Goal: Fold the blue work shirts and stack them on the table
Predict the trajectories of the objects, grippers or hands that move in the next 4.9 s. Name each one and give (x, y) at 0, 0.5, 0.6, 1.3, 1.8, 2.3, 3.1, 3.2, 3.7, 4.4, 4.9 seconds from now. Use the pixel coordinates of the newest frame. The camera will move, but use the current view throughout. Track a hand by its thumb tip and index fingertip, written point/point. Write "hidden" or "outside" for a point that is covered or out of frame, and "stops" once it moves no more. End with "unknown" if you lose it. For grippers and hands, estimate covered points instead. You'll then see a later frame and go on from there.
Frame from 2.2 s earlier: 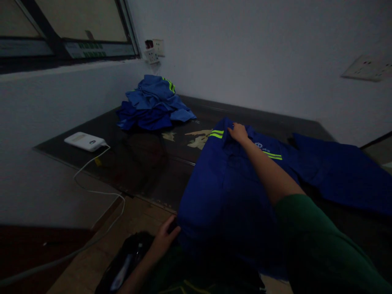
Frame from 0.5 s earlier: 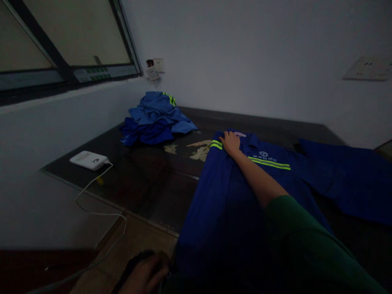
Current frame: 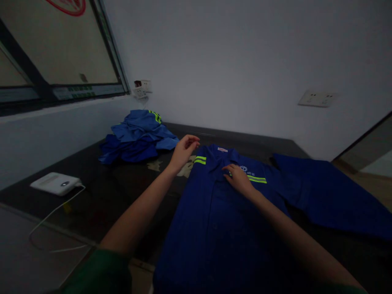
dark blue work shirt with neon stripes: (225, 216) (227, 197) (226, 196) (226, 199) (225, 202) (225, 202) (225, 204) (225, 205) (223, 208) (223, 211) (223, 214)
left hand: (196, 144)/(198, 142) (206, 145)/(207, 148) (207, 145)/(207, 148) (210, 151)/(208, 152) (209, 150)/(213, 148) (216, 154)/(212, 146) (211, 158)/(210, 150) (211, 159)/(211, 151) (210, 156)/(210, 149) (211, 156)/(211, 150) (205, 161)/(209, 157)
right hand: (225, 176)/(221, 171) (227, 179)/(221, 176) (227, 178)/(222, 176) (229, 183)/(219, 180) (230, 165)/(229, 164) (236, 167)/(236, 165) (222, 187)/(222, 187) (222, 187)/(222, 189) (207, 178)/(207, 173) (211, 180)/(214, 176) (209, 180)/(210, 178)

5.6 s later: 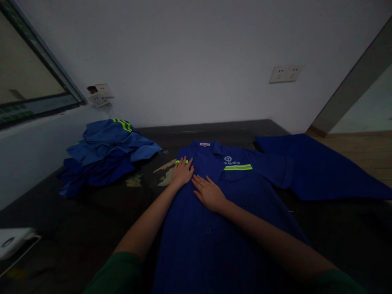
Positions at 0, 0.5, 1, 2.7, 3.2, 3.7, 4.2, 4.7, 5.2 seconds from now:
dark blue work shirt with neon stripes: (216, 214) (212, 209) (216, 224) (222, 210) (207, 221) (203, 223) (201, 225) (200, 203) (199, 198)
left hand: (192, 167)/(191, 159) (191, 161)/(189, 154) (195, 165)/(196, 159) (258, 151)/(256, 149) (197, 147)/(197, 141) (187, 156)/(182, 142) (188, 161)/(188, 154) (186, 169)/(193, 164) (190, 170)/(195, 168)
right hand: (194, 192)/(191, 181) (193, 185)/(190, 175) (260, 221)/(255, 205) unknown

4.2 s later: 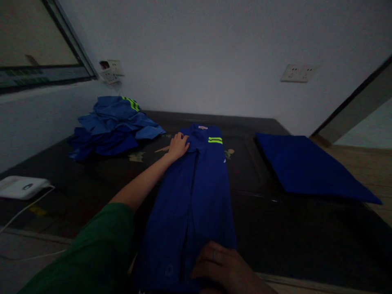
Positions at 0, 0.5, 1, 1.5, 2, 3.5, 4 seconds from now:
dark blue work shirt with neon stripes: (193, 196) (194, 182) (194, 178) (195, 177) (194, 180) (198, 172) (194, 177)
left hand: (189, 144)/(189, 138) (186, 152)/(193, 148) (190, 153)/(195, 151) (181, 151)/(191, 148) (193, 155)/(196, 154) (198, 158)/(202, 153) (191, 152)/(196, 149)
right hand: outside/(190, 281) (202, 151)/(197, 154) (198, 149)/(195, 148) (199, 149)/(196, 146) (199, 150)/(197, 147) (218, 127)/(218, 126) (198, 148)/(198, 149)

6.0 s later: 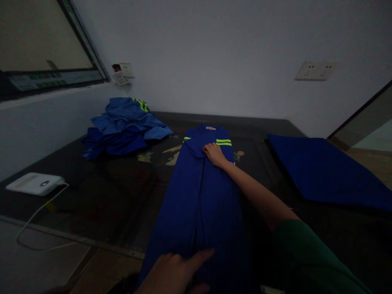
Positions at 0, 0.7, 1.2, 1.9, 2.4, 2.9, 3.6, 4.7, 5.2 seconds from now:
dark blue work shirt with neon stripes: (200, 198) (200, 195) (204, 195) (201, 199) (201, 196) (201, 192) (201, 190) (200, 207) (218, 204)
left hand: (200, 268)/(211, 239) (200, 158)/(205, 158) (203, 205)/(197, 209) (200, 254)/(191, 260) (200, 161)/(204, 158) (203, 164)/(205, 161) (202, 163)/(205, 160) (156, 270)/(179, 277) unknown
right hand: (205, 151)/(203, 151) (207, 153)/(206, 152) (207, 153)/(205, 153) (206, 153)/(205, 152) (206, 152)/(205, 152) (205, 153)/(203, 148) (206, 158)/(203, 151) (248, 286)/(214, 275) unknown

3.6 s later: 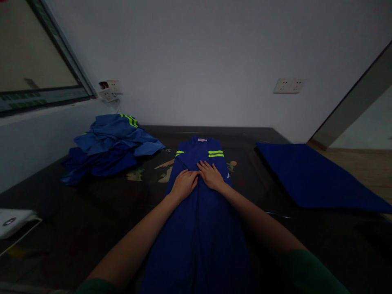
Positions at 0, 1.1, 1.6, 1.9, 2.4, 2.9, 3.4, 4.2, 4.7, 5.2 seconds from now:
dark blue work shirt with neon stripes: (197, 207) (198, 232) (217, 229) (233, 227) (209, 209) (209, 210) (209, 211) (210, 212) (208, 207) (206, 208)
left hand: (197, 178)/(199, 175) outside unknown
right hand: (200, 173)/(197, 165) outside unknown

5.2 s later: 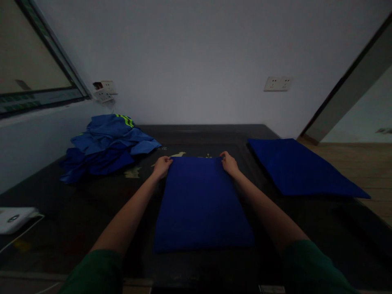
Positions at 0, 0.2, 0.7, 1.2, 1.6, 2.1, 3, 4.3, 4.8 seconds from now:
right hand: (224, 160)/(220, 156) (224, 160)/(219, 157) (206, 168)/(205, 160) (207, 175)/(205, 165) (210, 199)/(208, 183) (215, 222)/(209, 201) (210, 252)/(199, 215) (230, 180)/(229, 172) (237, 200)/(229, 179)

